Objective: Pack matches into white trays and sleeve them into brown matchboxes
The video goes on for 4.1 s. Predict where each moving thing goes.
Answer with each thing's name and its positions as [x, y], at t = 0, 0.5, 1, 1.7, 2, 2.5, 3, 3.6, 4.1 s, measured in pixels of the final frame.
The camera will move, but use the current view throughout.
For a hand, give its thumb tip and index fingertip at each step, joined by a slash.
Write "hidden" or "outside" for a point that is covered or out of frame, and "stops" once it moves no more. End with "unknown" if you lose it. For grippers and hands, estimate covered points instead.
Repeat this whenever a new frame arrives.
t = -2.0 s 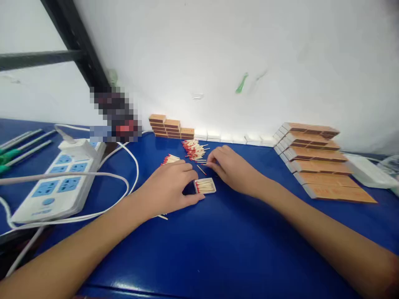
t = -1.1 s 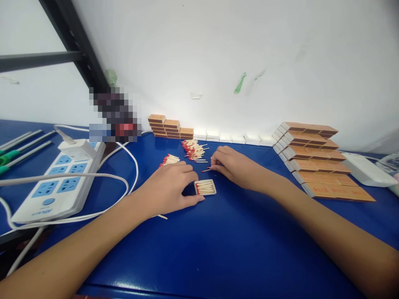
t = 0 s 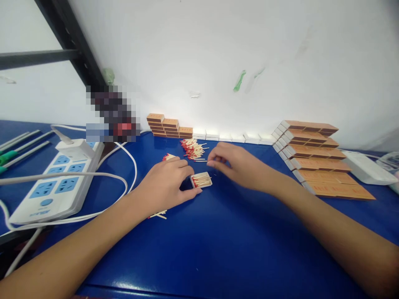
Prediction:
red-tipped match: [200, 160] [217, 159] [211, 157] [203, 162] [198, 172] hidden hidden hidden hidden
red-tipped match: hidden hidden hidden hidden hidden [197, 158] [201, 162] [203, 166] [198, 173]
right hand: [211, 163]/[210, 166] [219, 155]/[215, 159] [214, 157]/[216, 161] [207, 161]/[209, 164] [201, 170]/[202, 173] [202, 162]/[198, 160] [204, 163]/[207, 164] [206, 165]/[208, 166] [204, 172]/[204, 175]

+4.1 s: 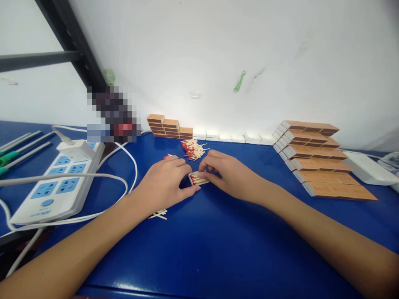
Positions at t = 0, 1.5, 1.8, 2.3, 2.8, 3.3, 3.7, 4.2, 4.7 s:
white match tray: [199, 179] [200, 178] [200, 179] [201, 179] [200, 179] [200, 179] [202, 181] [205, 188] [200, 179]
red-tipped match: hidden hidden hidden hidden [204, 160] [204, 167] [204, 169] [204, 172] [199, 175]
left hand: [197, 186]/[188, 181] [198, 187]/[189, 180] [198, 187]/[189, 181] [198, 188]/[190, 180] [198, 187]/[190, 180] [197, 187]/[190, 179] [200, 189]/[191, 181] [201, 196]/[195, 186] [197, 188]/[189, 180]
right hand: [205, 172]/[204, 175] [208, 173]/[211, 176] [207, 175]/[207, 179] [205, 162]/[200, 157] [210, 161]/[213, 163] [210, 162]/[212, 165] [212, 163]/[214, 166] [210, 169]/[208, 171] [206, 171]/[207, 174]

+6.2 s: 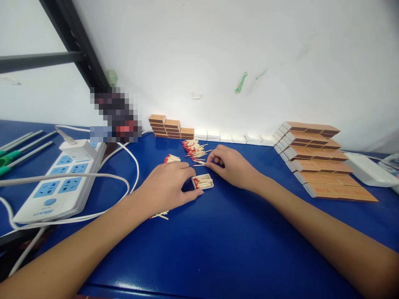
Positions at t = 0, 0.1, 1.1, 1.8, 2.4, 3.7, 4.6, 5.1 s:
white match tray: [203, 182] [203, 182] [199, 177] [202, 180] [201, 179] [203, 184] [211, 192] [217, 198]
red-tipped match: [199, 160] [199, 160] [199, 160] [205, 162] [201, 174] hidden hidden hidden
left hand: [199, 191]/[191, 183] [199, 191]/[191, 183] [195, 185]/[188, 178] [198, 189]/[190, 182] [197, 187]/[190, 180] [200, 191]/[189, 186] [208, 201]/[199, 190] [213, 207]/[205, 195]
right hand: [207, 164]/[210, 165] [207, 164]/[210, 165] [208, 167]/[209, 171] [212, 161]/[214, 164] [209, 172]/[209, 175] [208, 180]/[209, 183] [221, 187]/[218, 188] [221, 194]/[223, 198]

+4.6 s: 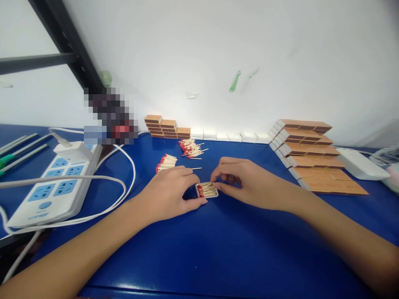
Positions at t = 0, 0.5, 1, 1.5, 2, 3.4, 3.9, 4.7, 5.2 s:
white match tray: [207, 190] [213, 196] [212, 197] [214, 196] [213, 198] stops
left hand: [204, 199]/[196, 189] [210, 205]/[202, 193] [209, 204]/[202, 194] [211, 206]/[203, 195] [211, 206]/[203, 195] [212, 210]/[199, 199] stops
right hand: [216, 185]/[214, 186] [217, 191]/[219, 195] [219, 193]/[219, 196] [220, 191]/[217, 193] [219, 194]/[220, 197] [218, 197]/[220, 200] [217, 200]/[220, 200] [221, 193]/[216, 194] [217, 194]/[218, 196]

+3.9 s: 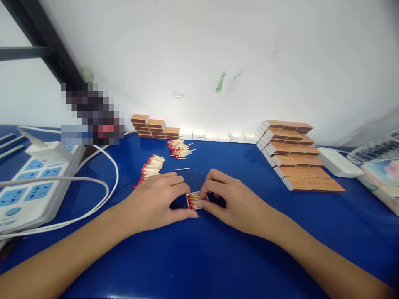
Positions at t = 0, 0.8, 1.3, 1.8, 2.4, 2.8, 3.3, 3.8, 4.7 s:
white match tray: [197, 201] [198, 202] [198, 202] [198, 201] [198, 193] [205, 182] [209, 176] [231, 154] [220, 168]
brown matchbox sleeve: [140, 117] [140, 117] [140, 117] [140, 117] [140, 117] [140, 117] [139, 116] [192, 168] [196, 172]
left hand: [197, 213]/[184, 202] [197, 213]/[184, 200] [197, 213]/[185, 201] [196, 212]/[185, 201] [193, 205]/[189, 187] [147, 129]/[146, 119] [148, 117]/[132, 109] [197, 169]/[190, 149] [195, 184]/[189, 170]
right hand: [201, 201]/[204, 202] [205, 195]/[201, 195] [202, 195]/[202, 197] [202, 196]/[200, 198] [205, 203]/[201, 192] [211, 191]/[209, 182] [215, 186]/[214, 177] [234, 163]/[238, 157] [222, 178]/[226, 169]

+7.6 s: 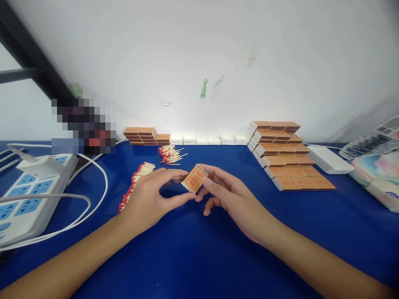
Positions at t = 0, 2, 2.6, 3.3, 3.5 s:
brown matchbox sleeve: [194, 179] [324, 135] [305, 139] [299, 139] [297, 138]
left hand: [191, 194]/[188, 175] [198, 211]/[198, 189] [194, 207]/[199, 193] stops
right hand: [201, 180]/[193, 170] [308, 133]/[324, 141] [298, 139]/[303, 144] [296, 141]/[302, 140] [295, 141]/[301, 140]

